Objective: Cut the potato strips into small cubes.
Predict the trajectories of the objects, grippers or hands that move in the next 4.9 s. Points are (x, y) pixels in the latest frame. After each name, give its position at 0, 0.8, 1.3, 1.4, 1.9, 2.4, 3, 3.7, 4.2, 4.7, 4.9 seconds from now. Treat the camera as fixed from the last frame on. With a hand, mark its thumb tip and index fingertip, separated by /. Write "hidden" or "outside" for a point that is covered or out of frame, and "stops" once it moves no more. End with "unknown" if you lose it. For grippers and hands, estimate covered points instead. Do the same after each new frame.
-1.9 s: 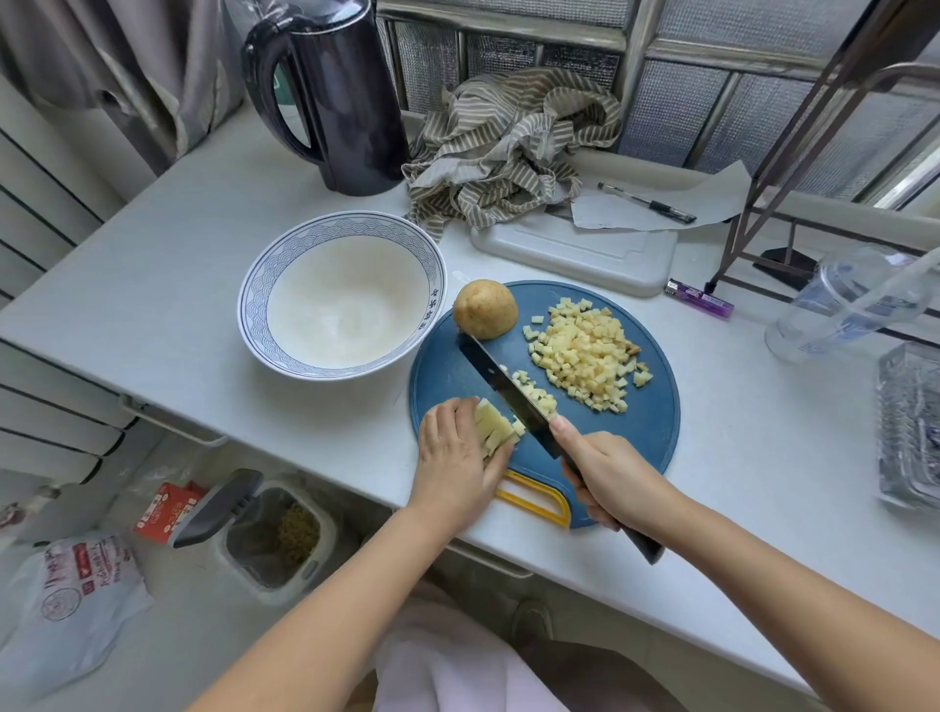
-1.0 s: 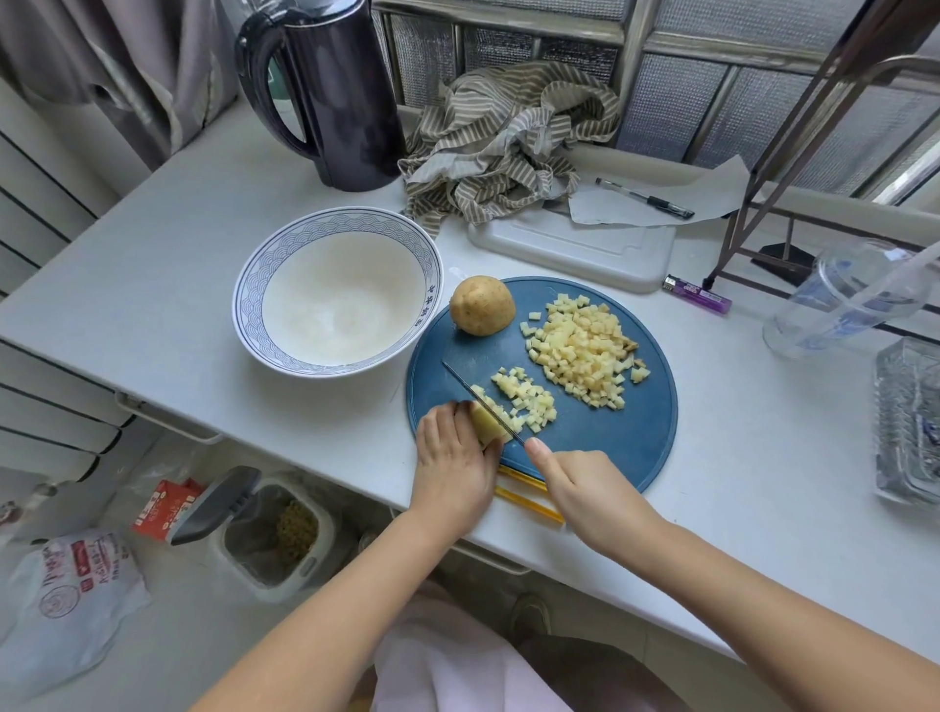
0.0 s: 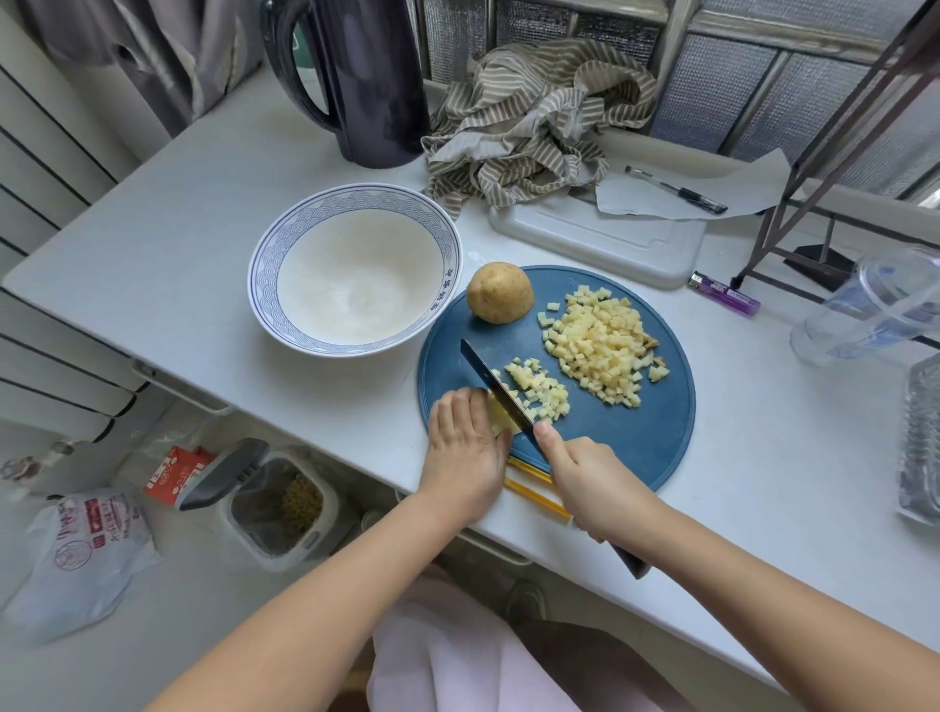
black kitchen knife: (538, 443) (571, 428) (570, 431) (571, 431) (570, 423) (550, 424) (548, 431) (548, 432) (544, 435) (543, 426) (559, 431)
left hand: (504, 425)/(474, 397) (514, 427)/(479, 393) (501, 429)/(483, 394) (499, 426)/(484, 397) (520, 416)/(499, 378) (517, 417)/(495, 382) (517, 418)/(497, 391) stops
right hand: (540, 416)/(564, 485) (576, 404)/(598, 468) (575, 404)/(594, 472) (574, 405)/(593, 472) (569, 394)/(586, 461) (551, 398)/(570, 466) (552, 405)/(572, 477) (551, 407)/(570, 482) (547, 408)/(559, 484) (551, 399)/(564, 470) (564, 404)/(579, 472)

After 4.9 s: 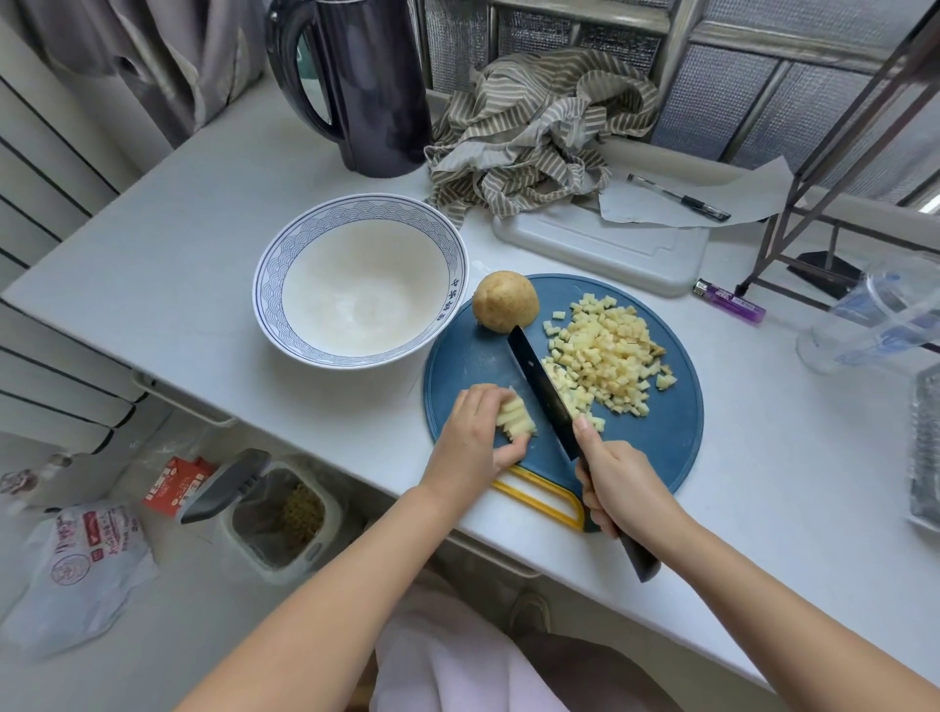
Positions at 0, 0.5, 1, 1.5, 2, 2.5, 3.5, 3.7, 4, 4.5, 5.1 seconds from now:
black kitchen knife: (570, 442) (567, 443) (547, 449) (548, 450) (549, 452) (543, 452) (569, 451) (567, 449) (551, 455) (536, 463) (540, 461)
left hand: (527, 431)/(510, 401) (531, 430)/(509, 390) (521, 432)/(500, 396) (522, 431)/(502, 402) (522, 429)/(504, 397) (523, 441)/(500, 401) (526, 434)/(508, 382) (525, 434)/(508, 383) (516, 440)/(500, 397) (516, 431)/(500, 405) (517, 430)/(499, 405)
right hand: (574, 414)/(590, 483) (569, 416)/(584, 491) (553, 425)/(573, 495) (552, 425)/(570, 498) (549, 420)/(562, 491) (550, 422)/(559, 500) (571, 423)/(586, 495) (570, 421)/(586, 498) (556, 425)/(564, 505) (542, 433)/(544, 509) (543, 431)/(552, 508)

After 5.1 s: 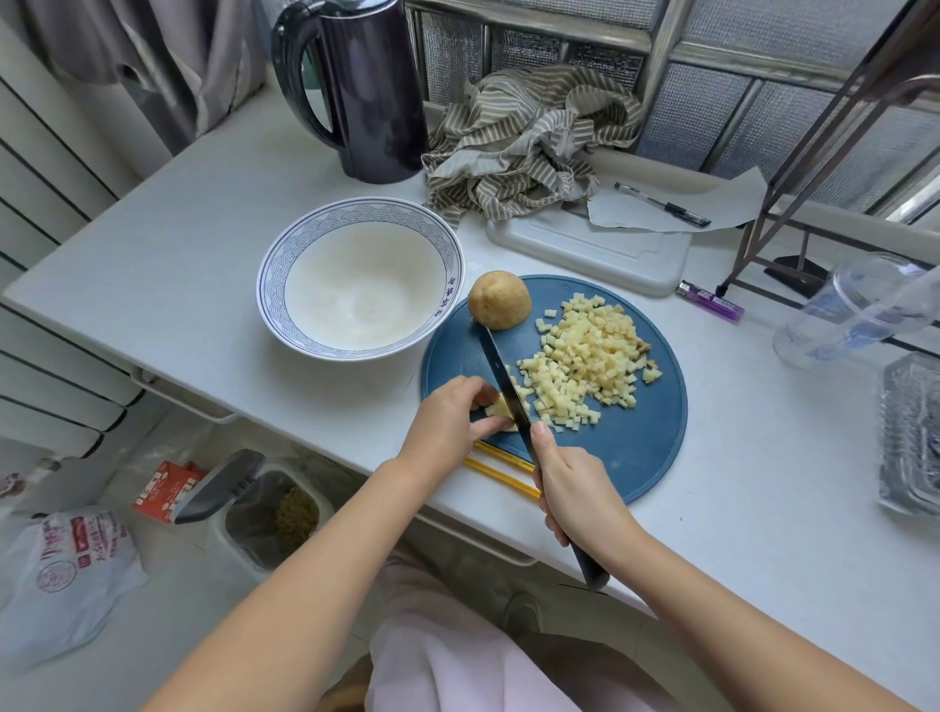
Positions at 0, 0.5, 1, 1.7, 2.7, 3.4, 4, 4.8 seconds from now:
black kitchen knife: (533, 446) (532, 444) (529, 451) (558, 441) (520, 450) (515, 452) (505, 450) (532, 447)
left hand: (510, 420)/(494, 397) (516, 423)/(490, 403) (514, 424)/(492, 406) (513, 428)/(491, 402) (503, 437)/(484, 406) (503, 435)/(485, 406) (496, 427)/(483, 403) (483, 413)/(478, 408)
right hand: (536, 418)/(544, 491) (535, 412)/(542, 483) (532, 418)/(535, 491) (561, 407)/(567, 468) (527, 428)/(533, 496) (521, 426)/(527, 498) (528, 426)/(516, 477) (538, 413)/(550, 483)

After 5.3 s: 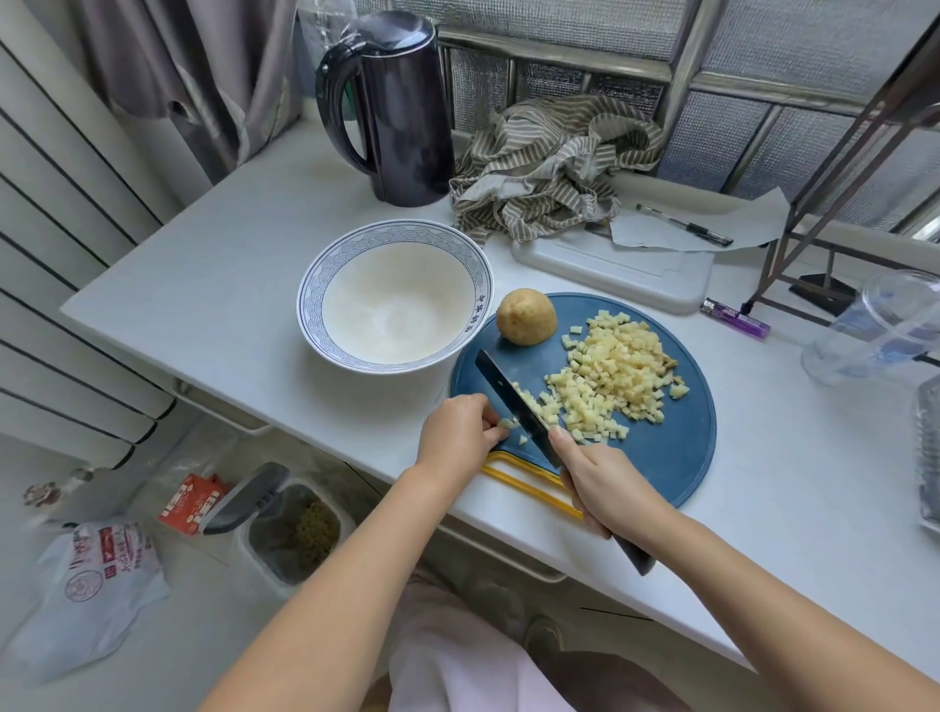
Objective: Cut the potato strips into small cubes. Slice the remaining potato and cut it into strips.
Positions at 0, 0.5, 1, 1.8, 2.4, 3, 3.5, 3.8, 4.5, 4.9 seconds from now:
black kitchen knife: (554, 452) (560, 457) (558, 463) (536, 465) (595, 439) (684, 373) (701, 378) (692, 377) (753, 373) (695, 409)
left hand: (507, 422)/(491, 419) (505, 420)/(491, 420) (506, 416)/(492, 418) (496, 424)/(486, 424) (518, 413)/(509, 421) (560, 359)/(564, 371) (677, 350)/(625, 334) (659, 358)/(622, 319) (615, 299)/(608, 297) (547, 330)/(542, 290)
right hand: (551, 425)/(574, 486) (555, 427)/(588, 491) (553, 431)/(585, 502) (533, 436)/(553, 498) (593, 411)/(616, 468) (674, 345)/(710, 406) (652, 374)/(695, 391) (645, 383)/(695, 387) (732, 370)/(814, 399) (684, 391)/(741, 452)

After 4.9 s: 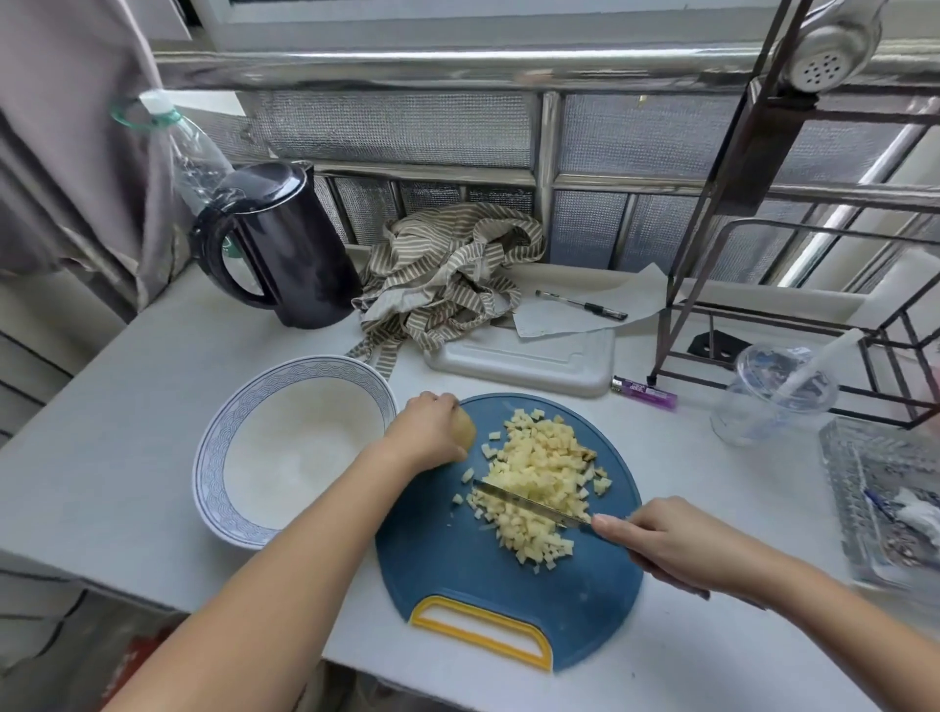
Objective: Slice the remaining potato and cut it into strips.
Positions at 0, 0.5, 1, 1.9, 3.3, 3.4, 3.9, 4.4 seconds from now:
black kitchen knife: (602, 533) (591, 597) (563, 542) (538, 537) (556, 499) (557, 500) (587, 499) (603, 511)
whole potato: (451, 430) (462, 425) (434, 458) (430, 534) (470, 526) (473, 528) (470, 544) (470, 544)
left hand: (460, 450)/(452, 404) (468, 453)/(462, 392) (455, 489)/(425, 418) (458, 538)/(413, 490) (509, 535)/(463, 477) (513, 535)/(475, 476) (461, 443)/(475, 469) (524, 450)/(526, 450)
right hand: (586, 519)/(655, 571) (576, 570)/(640, 614) (551, 511)/(605, 561) (528, 515)/(561, 580) (546, 491)/(583, 548) (547, 491)/(586, 544) (559, 507)/(610, 521) (564, 525)/(612, 520)

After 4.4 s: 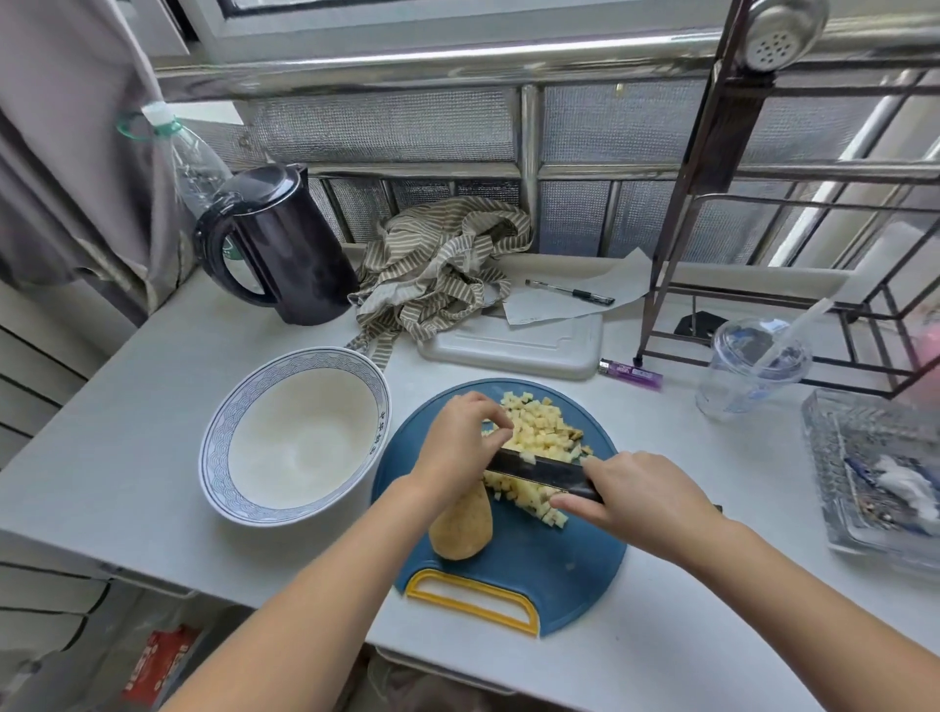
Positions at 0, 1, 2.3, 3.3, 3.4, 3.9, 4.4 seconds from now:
black kitchen knife: (583, 480) (627, 466) (511, 526) (527, 526) (529, 529) (544, 519) (519, 550)
left hand: (510, 427)/(512, 427) (464, 418)/(466, 393) (451, 469)/(442, 458) (409, 499)/(410, 474) (412, 515)/(411, 498) (434, 451)/(442, 446) (476, 501)/(442, 481)
right hand: (545, 493)/(594, 489) (606, 467)/(666, 498) (514, 518)/(537, 572) (533, 509)/(543, 573) (534, 511)/(546, 577) (551, 504)/(560, 568) (520, 528)/(540, 592)

